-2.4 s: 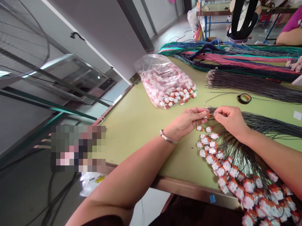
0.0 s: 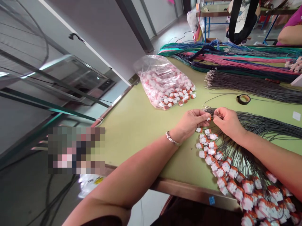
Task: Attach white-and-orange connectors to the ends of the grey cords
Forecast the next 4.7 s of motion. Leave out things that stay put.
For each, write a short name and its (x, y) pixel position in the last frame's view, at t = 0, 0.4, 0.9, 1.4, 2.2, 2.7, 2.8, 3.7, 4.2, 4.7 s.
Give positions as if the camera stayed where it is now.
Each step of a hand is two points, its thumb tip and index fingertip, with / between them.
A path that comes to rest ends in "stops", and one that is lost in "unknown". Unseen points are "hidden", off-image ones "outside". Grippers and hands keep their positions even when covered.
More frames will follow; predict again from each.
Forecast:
white-and-orange connector: (209, 118) (209, 118) (210, 120) (207, 131) stops
white-and-orange connector: hidden hidden hidden (184, 98) (208, 113) (209, 115) (208, 116) (210, 117) (211, 114) (213, 116)
left hand: (213, 114)/(208, 117) (213, 117)/(210, 116) (213, 119)/(211, 119) (189, 104)/(188, 104) (209, 114)/(209, 111) (209, 116)/(210, 112) (210, 117)/(209, 113) (213, 118)/(211, 115) (212, 117)/(211, 115) (211, 119)/(214, 122)
right hand: (215, 118)/(215, 119) (216, 117)/(216, 119) (214, 117)/(215, 120) (218, 110)/(212, 107) (215, 115)/(213, 119) (216, 116)/(215, 120) (216, 116)/(214, 121) (216, 117)/(216, 119) stops

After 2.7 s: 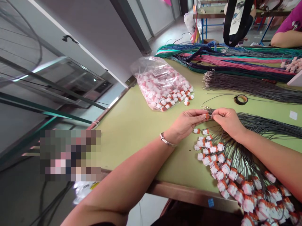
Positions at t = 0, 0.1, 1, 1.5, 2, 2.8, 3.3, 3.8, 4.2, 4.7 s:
white-and-orange connector: (207, 116) (206, 117) (208, 118) (209, 115) (211, 117) (204, 122) (204, 122) (204, 122) hidden hidden
white-and-orange connector: (187, 102) (187, 102) (187, 102) (187, 102) (187, 102) (187, 103) (191, 105) (204, 114) (207, 117) (207, 118)
left hand: (207, 117)/(208, 113) (208, 118)/(207, 114) (211, 119)/(209, 116) (210, 118)/(209, 116) (209, 120)/(212, 123) (186, 104)/(191, 103) (193, 107)/(194, 105) (205, 115)/(207, 113) (207, 118)/(209, 114) (207, 118)/(208, 115)
right hand: (214, 117)/(213, 121) (214, 117)/(212, 122) (214, 118)/(214, 119) (215, 116)/(215, 119) (213, 117)/(214, 119) (213, 118)/(215, 113) (214, 118)/(215, 116) (216, 118)/(217, 120) (215, 121)/(215, 121) (215, 119)/(215, 119)

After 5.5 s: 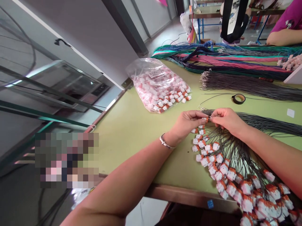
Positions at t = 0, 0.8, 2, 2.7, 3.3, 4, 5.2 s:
white-and-orange connector: hidden hidden hidden hidden (184, 97) (203, 117) (206, 117)
left hand: (209, 121)/(208, 118) (210, 122)/(208, 120) (212, 121)/(209, 120) (224, 144)/(227, 150) (184, 100)/(186, 98) (204, 117)/(205, 113) (207, 117)/(204, 115)
right hand: (212, 120)/(212, 121) (212, 120)/(213, 121) (212, 120)/(213, 121) (214, 107)/(212, 104) (210, 116)/(211, 120) (211, 119)/(211, 121) (212, 119)/(211, 119)

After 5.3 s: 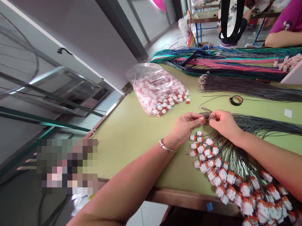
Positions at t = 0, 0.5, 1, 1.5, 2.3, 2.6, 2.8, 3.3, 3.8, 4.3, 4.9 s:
white-and-orange connector: (203, 120) (205, 121) (201, 139) (200, 133) (200, 133) (200, 133) (200, 133) (200, 133) (200, 133) (200, 133) hidden
white-and-orange connector: hidden hidden hidden (190, 99) (202, 120) (205, 121) (203, 122) (204, 119) (204, 120) (207, 122) hidden
left hand: (205, 120)/(202, 117) (207, 121)/(204, 119) (201, 136)/(201, 135) (191, 104)/(194, 102) (201, 118)/(203, 116) (206, 122)/(204, 119) (205, 121)/(205, 119) (205, 118)/(203, 117) (206, 120)/(203, 118) (210, 122)/(207, 121) (203, 153)/(208, 156)
right hand: (211, 121)/(210, 122) (209, 123)/(209, 124) (208, 116)/(209, 114) (209, 114)/(209, 118) (209, 120)/(209, 125) (210, 121)/(209, 126) (210, 123)/(209, 127) (209, 119)/(210, 121) (212, 120)/(211, 121) (210, 121)/(211, 123) (208, 121)/(206, 119)

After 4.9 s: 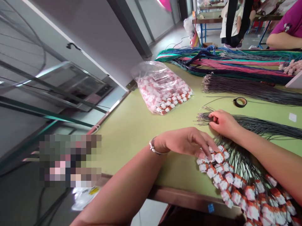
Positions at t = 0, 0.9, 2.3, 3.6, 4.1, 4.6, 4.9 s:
left hand: (207, 154)/(212, 157) (204, 116)/(206, 117) (210, 108)/(212, 111) (178, 99)/(180, 99) (179, 94)/(176, 93) (185, 110)/(185, 107) (196, 97)/(195, 94)
right hand: (211, 122)/(209, 120) (208, 118)/(207, 116) (214, 114)/(211, 110) (208, 116)/(210, 121) (208, 118)/(208, 119) (212, 111)/(216, 115) (214, 110)/(217, 113)

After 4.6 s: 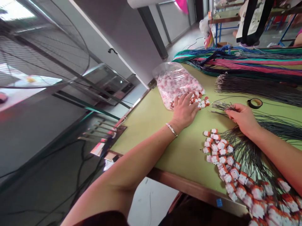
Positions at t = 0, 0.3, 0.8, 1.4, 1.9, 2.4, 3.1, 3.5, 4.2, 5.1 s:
white-and-orange connector: hidden (207, 95) (208, 105) (219, 115) (219, 117) (219, 116) (221, 120) (220, 118) (221, 118) (223, 131)
left hand: (198, 108)/(198, 106) (209, 96)/(208, 93) (208, 102)/(207, 99) (222, 119)/(222, 112) (223, 121)/(222, 115) (220, 117)/(220, 113) (225, 122)/(225, 117) (224, 120)/(221, 117) (224, 119)/(222, 118) (206, 109)/(206, 113)
right hand: (225, 110)/(228, 114) (227, 109)/(229, 113) (225, 109)/(229, 114) (225, 114)/(229, 118) (226, 115)/(229, 119) (226, 115)/(230, 118) (226, 118)/(227, 120) (226, 117)/(227, 119) (225, 118)/(225, 120) (220, 112)/(223, 116)

